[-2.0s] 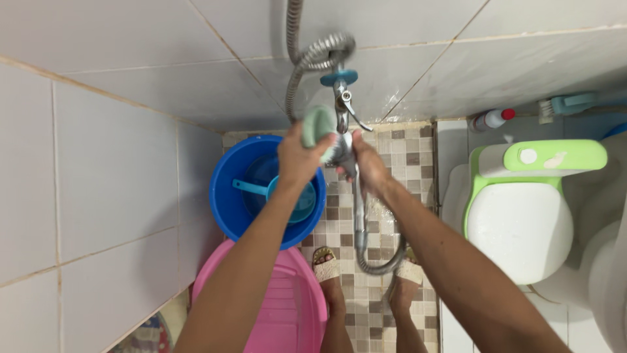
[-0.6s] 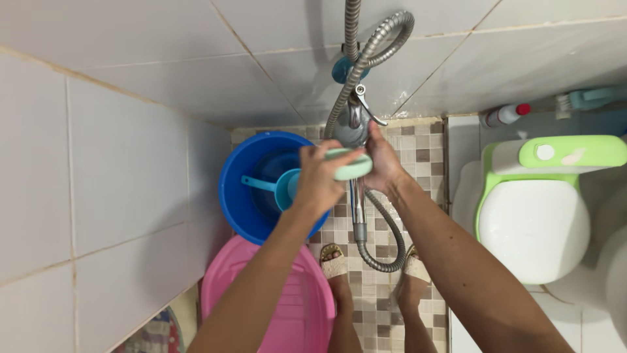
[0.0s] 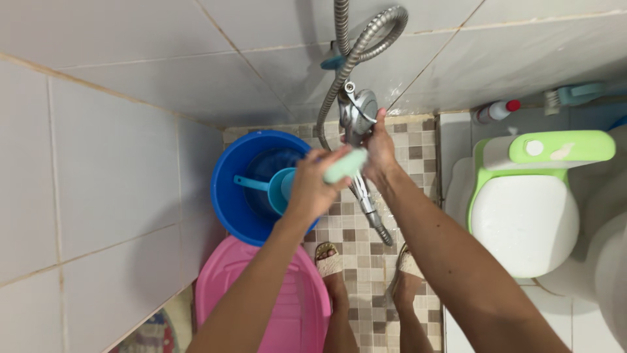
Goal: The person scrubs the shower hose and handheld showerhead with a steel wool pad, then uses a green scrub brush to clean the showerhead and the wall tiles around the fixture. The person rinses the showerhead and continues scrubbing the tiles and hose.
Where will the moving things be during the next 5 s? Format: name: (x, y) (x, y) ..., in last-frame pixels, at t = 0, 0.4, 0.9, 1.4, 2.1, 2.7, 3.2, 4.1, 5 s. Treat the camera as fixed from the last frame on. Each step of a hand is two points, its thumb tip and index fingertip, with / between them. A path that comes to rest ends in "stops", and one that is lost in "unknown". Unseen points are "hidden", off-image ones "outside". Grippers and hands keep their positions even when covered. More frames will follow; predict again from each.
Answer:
green scrub brush: (346, 166) (326, 136) (325, 110) (329, 120) (345, 147) (343, 163) (329, 157) (340, 125) (343, 130)
chrome handheld showerhead: (357, 147) (347, 163) (351, 163) (355, 164) (355, 172) (365, 133) (367, 144) (376, 116) (367, 117)
flexible metal shower hose: (353, 57) (353, 45) (334, 36) (339, 45) (345, 63) (337, 63) (331, 72) (311, 49) (318, 48)
left hand: (349, 184)/(347, 150) (333, 141)/(324, 127) (334, 113)/(324, 107) (336, 115)/(323, 106) (357, 148)/(335, 129) (350, 158)/(329, 142) (319, 147)/(326, 139) (344, 125)/(320, 112) (347, 132)/(331, 117)
right hand: (385, 109)/(351, 119) (354, 120)/(337, 131) (351, 124)/(335, 137) (353, 125)/(336, 137) (364, 125)/(345, 128) (375, 113)/(361, 112) (384, 117)/(370, 125) (374, 106)/(347, 108) (364, 115)/(343, 115)

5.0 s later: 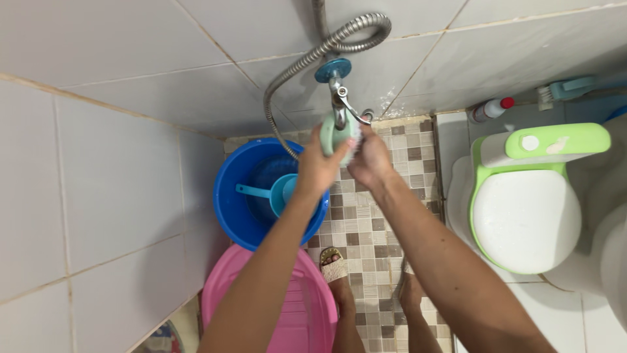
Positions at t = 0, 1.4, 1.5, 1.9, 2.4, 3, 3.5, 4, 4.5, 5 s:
green scrub brush: (340, 136) (330, 221) (328, 231) (325, 269) (334, 276) outside hidden hidden hidden hidden
chrome handheld showerhead: (363, 123) (338, 165) (339, 173) (339, 211) (366, 183) hidden hidden hidden hidden hidden
flexible metal shower hose: (312, 57) (314, 84) (309, 90) (313, 129) (313, 152) outside hidden hidden hidden hidden
chrome faucet lever: (353, 112) (355, 151) (354, 161) (344, 197) stops
left hand: (344, 138)/(327, 124) (324, 212)/(330, 206) (321, 223)/(326, 218) (321, 259)/(326, 254) (320, 272)/(333, 252) outside unknown
right hand: (360, 121)/(340, 122) (377, 163)/(364, 149) (378, 169)/(366, 154) (361, 197)/(365, 170) (339, 215)/(356, 208) unknown

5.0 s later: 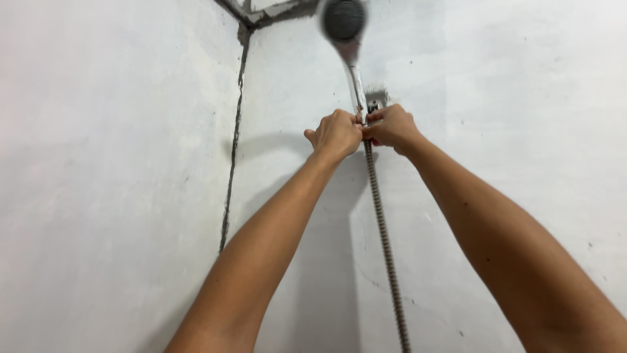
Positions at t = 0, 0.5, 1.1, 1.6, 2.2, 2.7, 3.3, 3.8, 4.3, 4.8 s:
green scrub brush: (343, 160) (342, 107) (337, 119) (306, 131) (335, 143) (430, 283) outside outside outside outside
chrome handheld showerhead: (353, 67) (364, 42) (385, 48) (371, 65) (371, 76) hidden hidden hidden hidden hidden
flexible metal shower hose: (386, 250) (397, 222) (387, 231) (398, 241) (398, 263) outside outside outside outside outside
left hand: (359, 127)/(361, 133) (365, 119)/(364, 112) (344, 135)/(359, 120) (313, 153)/(326, 136) (342, 162)/(355, 148) (432, 305)/(428, 275) outside outside outside outside
right hand: (361, 132)/(367, 125) (365, 100)/(374, 99) (369, 108)/(378, 116) (369, 109)/(381, 120) (375, 126)/(384, 117) (453, 306)/(449, 289) outside outside outside outside

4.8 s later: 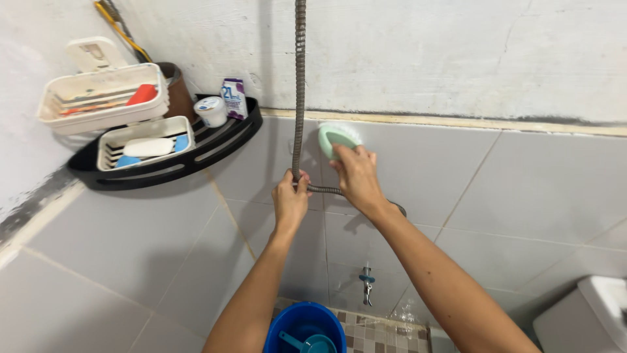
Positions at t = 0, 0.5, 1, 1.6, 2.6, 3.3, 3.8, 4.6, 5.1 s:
green scrub brush: (339, 140) (403, 161) (448, 172) (528, 178) (440, 182) (482, 225) (564, 218) (560, 208) (611, 204)
flexible metal shower hose: (297, 152) (326, 146) (360, 147) (358, 151) (360, 148) (359, 154) (358, 157) (368, 175) (367, 177)
left hand: (306, 174)/(307, 176) (335, 170)/(335, 172) (377, 174)/(371, 198) (399, 206)/(404, 207) (391, 213)/(395, 210) (426, 213)/(432, 211) (461, 213)/(465, 216) (489, 217)/(499, 215) (491, 216)/(497, 210)
right hand: (334, 168)/(332, 156) (397, 179)/(408, 166) (445, 187)/(461, 177) (510, 199)/(528, 181) (433, 207)/(429, 191) (477, 240)/(469, 230) (547, 238)/(557, 231) (549, 227)/(568, 213) (604, 219)/outside

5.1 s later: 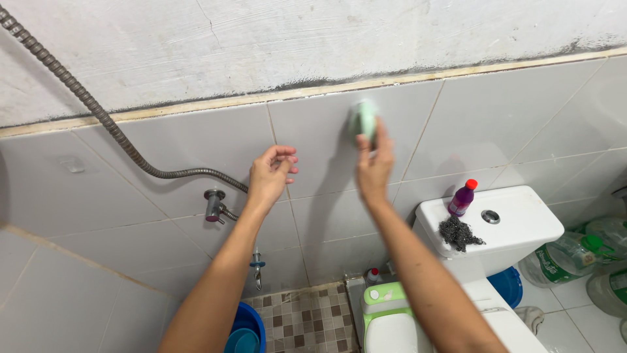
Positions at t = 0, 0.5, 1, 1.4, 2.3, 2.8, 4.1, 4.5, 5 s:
green scrub brush: (365, 121) (378, 122) (333, 129) (324, 139) (296, 116) (268, 122) (196, 110) (179, 124) (161, 121)
flexible metal shower hose: (142, 163) (139, 142) stops
left hand: (290, 160)/(295, 154) (322, 152)/(321, 147) (325, 151)/(319, 136) (318, 156)/(313, 145) (289, 138)/(285, 132) (266, 145)/(259, 137) (194, 133)/(187, 126) (177, 144)/(169, 134) (160, 140)/(152, 131)
right hand: (363, 134)/(380, 116) (367, 136)/(383, 120) (332, 154)/(336, 142) (328, 155)/(335, 144) (300, 135)/(306, 127) (272, 141)/(278, 134) (204, 131)/(212, 124) (180, 141)/(188, 133) (161, 139)/(169, 130)

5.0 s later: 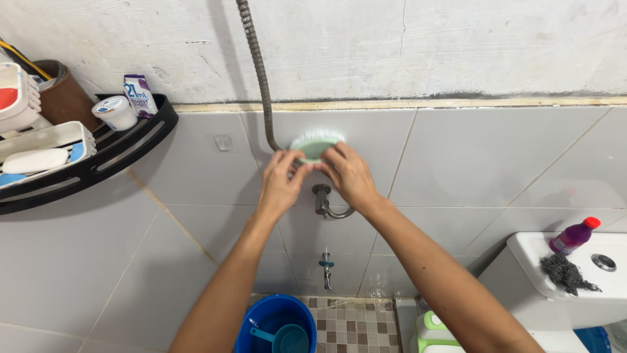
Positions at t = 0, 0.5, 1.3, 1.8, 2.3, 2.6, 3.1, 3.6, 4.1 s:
green scrub brush: (317, 147) (327, 148) (381, 186) (399, 187) (408, 191) (416, 184) (444, 196) (469, 198) (493, 209)
left hand: (311, 163)/(305, 153) (321, 167)/(315, 156) (375, 204)/(370, 194) (395, 203)/(389, 195) (404, 207)/(398, 200) (410, 204)/(403, 196) (436, 214)/(429, 207) (462, 215)/(455, 208) (488, 227)/(480, 220)
right hand: (316, 163)/(324, 157) (328, 167)/(336, 160) (382, 206)/(389, 200) (399, 204)/(407, 199) (409, 209)/(415, 204) (420, 204)/(427, 199) (446, 214)/(452, 210) (471, 217)/(478, 212) (498, 230)/(504, 225)

